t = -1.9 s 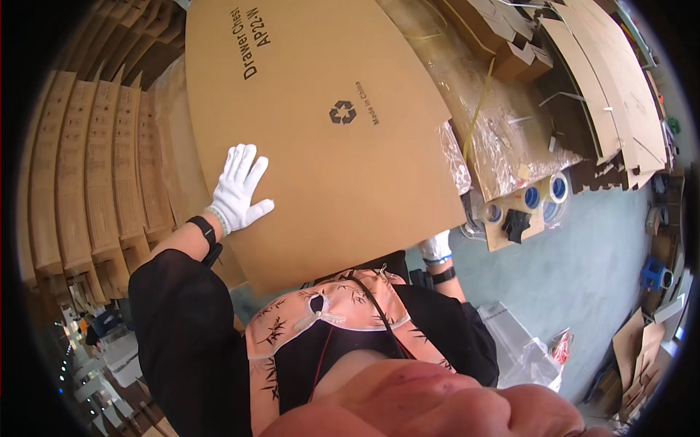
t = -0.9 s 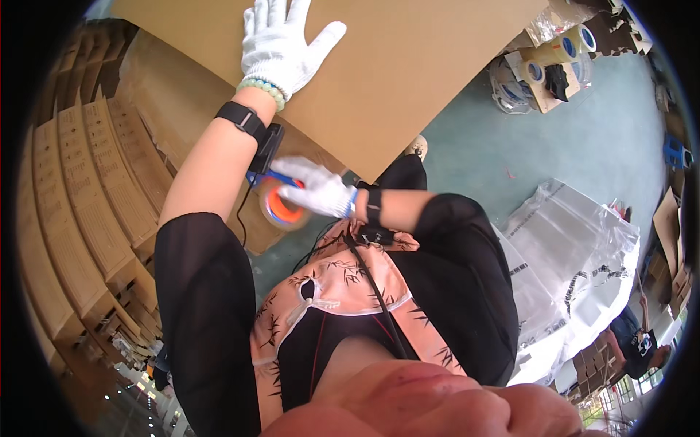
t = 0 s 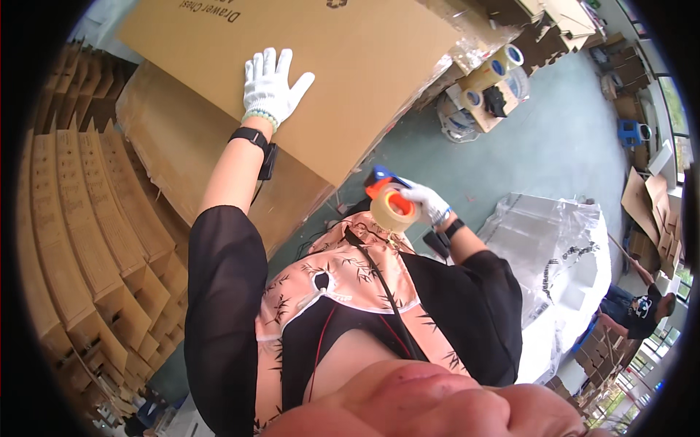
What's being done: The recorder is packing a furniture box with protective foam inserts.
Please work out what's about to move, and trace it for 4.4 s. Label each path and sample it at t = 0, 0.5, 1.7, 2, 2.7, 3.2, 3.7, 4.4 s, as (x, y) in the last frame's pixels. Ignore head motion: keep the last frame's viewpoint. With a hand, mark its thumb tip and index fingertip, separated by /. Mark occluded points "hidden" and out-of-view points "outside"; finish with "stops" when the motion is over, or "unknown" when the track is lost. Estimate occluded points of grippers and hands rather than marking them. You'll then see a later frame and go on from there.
large brown furniture box: (301, 55) (287, 51) (274, 40) (263, 50) (234, 89) (252, 84) (244, 83) (238, 94)
orange and blue tape dispenser: (392, 202) (453, 143) (467, 33) (466, 27) stops
left hand: (310, 75)/(286, 48) (283, 92)/(264, 66) (321, 145)/(298, 114) (237, 198)/(216, 189) (148, 309)/(163, 292) (218, 286)/(225, 271) (219, 275)/(238, 265) (309, 219)/(292, 221)
right hand: (401, 195)/(386, 184) (453, 148)/(447, 143) (461, 36)/(477, 36) (378, 21)/(378, 5) (315, 85)/(313, 76) (348, 69)/(351, 64) (330, 84)/(321, 74) (432, 10)/(434, 2)

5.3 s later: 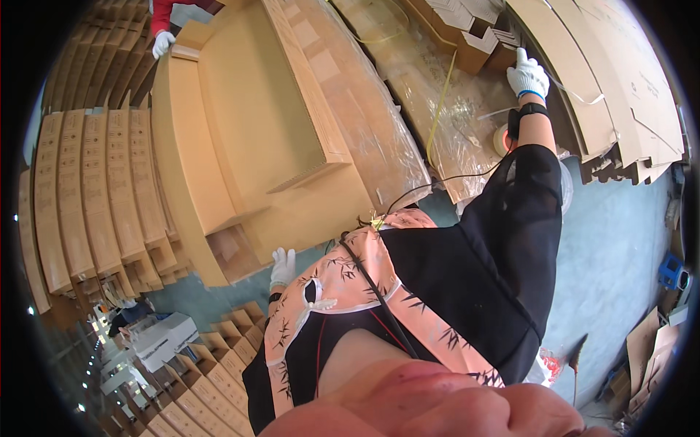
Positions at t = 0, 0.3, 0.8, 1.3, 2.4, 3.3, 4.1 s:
large brown furniture box: (252, 131) (261, 138) (273, 143) (269, 154) (253, 165) (257, 146) (246, 132)
small folded cardboard piece: hidden (512, 67) (368, 118) (297, 105) (207, 222) stops
left hand: (291, 264)/(291, 251) (293, 265)/(288, 254) (293, 254)/(287, 257) (262, 254)/(259, 242) (231, 201)/(218, 196) (224, 207)/(214, 199) (204, 244)/(201, 240)
right hand: (513, 68)/(521, 53) (518, 76)/(521, 75) (397, 146)/(398, 144) (376, 91)/(379, 74) (223, 198)/(243, 189) (341, 156)/(357, 149) (564, 122)/(593, 135)

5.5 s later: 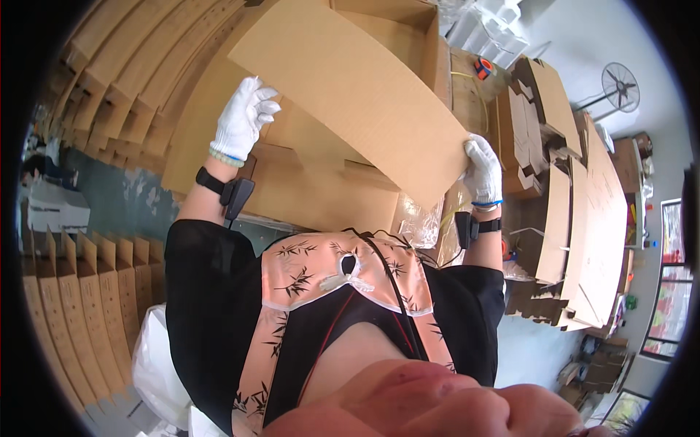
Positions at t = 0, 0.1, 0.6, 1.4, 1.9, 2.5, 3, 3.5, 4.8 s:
rectangular cardboard sheet: (355, 93) (331, 99) (329, 74) (334, 144) (354, 173) (359, 153) hidden hidden hidden
left hand: (243, 86)/(263, 82) (244, 88)/(252, 81) (256, 76)/(272, 76) (267, 130)/(264, 102) (288, 169)/(285, 158) (308, 140)/(307, 137) (318, 345)/(299, 347) (339, 434)/outside outside
right hand: (471, 144)/(463, 137) (461, 128)/(454, 121) (405, 113)/(393, 87) (410, 153)/(407, 140) (425, 199)/(428, 172) (435, 177)/(439, 162) (414, 152)/(420, 136) (285, 302)/(266, 284) (255, 421)/(247, 433)

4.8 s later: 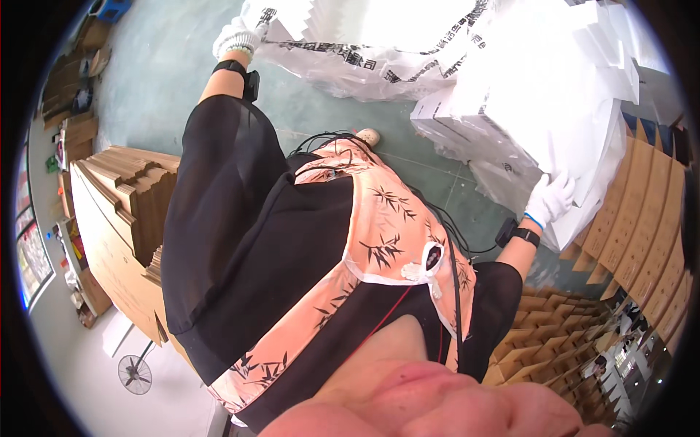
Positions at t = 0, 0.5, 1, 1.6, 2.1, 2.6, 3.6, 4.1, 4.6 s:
small flat white foam pad: hidden hidden hidden (590, 211) (593, 231) (529, 316) (403, 325) (383, 301) (383, 301)
white foam corner protector: hidden hidden (315, 60) (322, 64) (322, 69) (424, 103) (527, 291) (476, 360) (467, 343)
white foam corner protector: hidden hidden (322, 56) (334, 70) (338, 80) (420, 114) (511, 253) (456, 331) (449, 327)
left hand: (265, 24)/(243, 22) (261, 44)/(255, 45) (292, 111)/(279, 97) (305, 73)/(291, 63) (282, 90)/(269, 73) (387, 88)/(406, 66) (541, 258)/(539, 258) (485, 345)/(509, 337) (442, 328)/(457, 324)
right hand: (548, 179)/(567, 170) (556, 193)/(574, 186) (575, 233)/(588, 229) (582, 235)/(601, 236) (570, 259)/(588, 263) (501, 339)/(519, 344) (382, 327)/(388, 328) (408, 361)/(410, 362) (436, 321)/(438, 318)

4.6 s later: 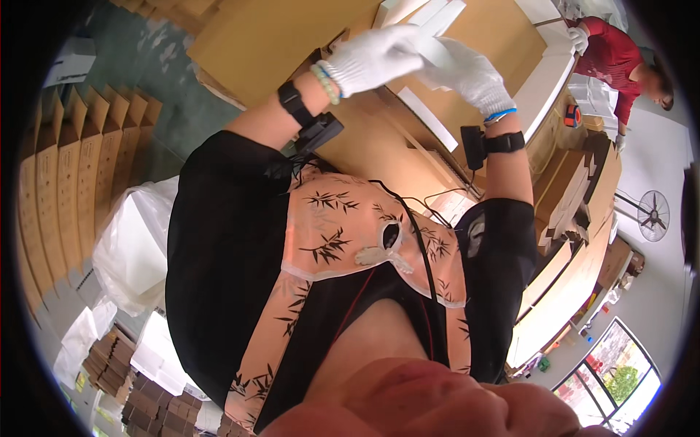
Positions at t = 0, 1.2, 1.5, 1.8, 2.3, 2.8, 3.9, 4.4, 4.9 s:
large brown furniture box: (454, 71) (454, 71) (454, 71) (454, 71) (454, 71) (461, 69) outside (497, 25) (497, 25)
white foam corner protector: (421, 24) (388, 53) (386, 54) (385, 56) (382, 39) (378, 18) stops
white foam corner protector: (437, 35) (495, 104) (477, 130) (496, 146) (500, 183) (486, 172) stops
long creased cardboard strip: hidden hidden hidden hidden hidden (546, 292) (543, 301) (582, 277) (482, 106)
left hand: (421, 67)/(418, 35) (377, 49)/(367, 15) (375, 39)/(367, 16) (372, 41)/(364, 17) unknown
right hand: (424, 69)/(433, 53) (512, 121)/(508, 93) (494, 147)/(498, 117) (511, 165)/(512, 142) (497, 202)/(497, 182) (498, 186)/(513, 177) (514, 330)/(515, 332) (539, 317)/(553, 321) (555, 231)/(558, 215)

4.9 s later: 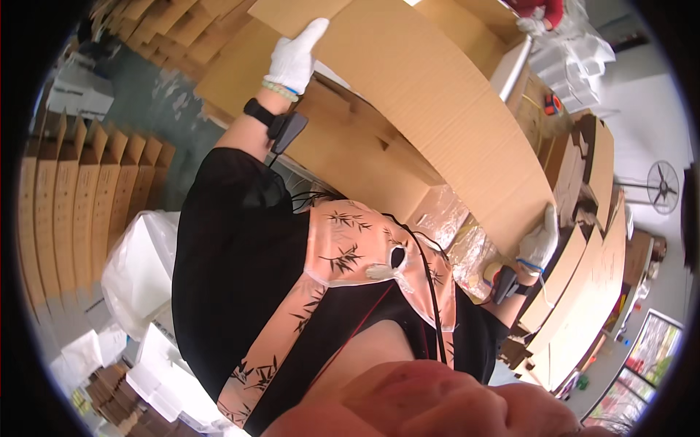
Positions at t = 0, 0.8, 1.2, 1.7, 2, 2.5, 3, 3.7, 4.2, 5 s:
long creased cardboard strip: (432, 104) (434, 83) (436, 112) (421, 97) (417, 106) (419, 119) (402, 121) (402, 121) hidden hidden
large white foam sheet: hidden hidden (154, 290) (154, 290) (154, 290) (154, 290) (154, 290) (154, 294) (151, 295) (141, 245)
left hand: (324, 32)/(320, 21) (367, 10)/outside (403, 51)/(396, 50) (390, 57)/(392, 67) (363, 75)/(368, 71) (377, 109)/(386, 111) (332, 137)/(329, 114) (182, 274)/(176, 282) (184, 279)/(173, 276) (207, 262)/(212, 250)
right hand: (549, 214)/(546, 201) (518, 173)/(527, 167) (524, 185)/(521, 178) (490, 161)/(491, 140) (483, 163)/(482, 152) (467, 174)/(470, 160) (463, 173)/(470, 154) (394, 181)/(401, 155) (266, 212)/(259, 193) (242, 168)/(263, 111)

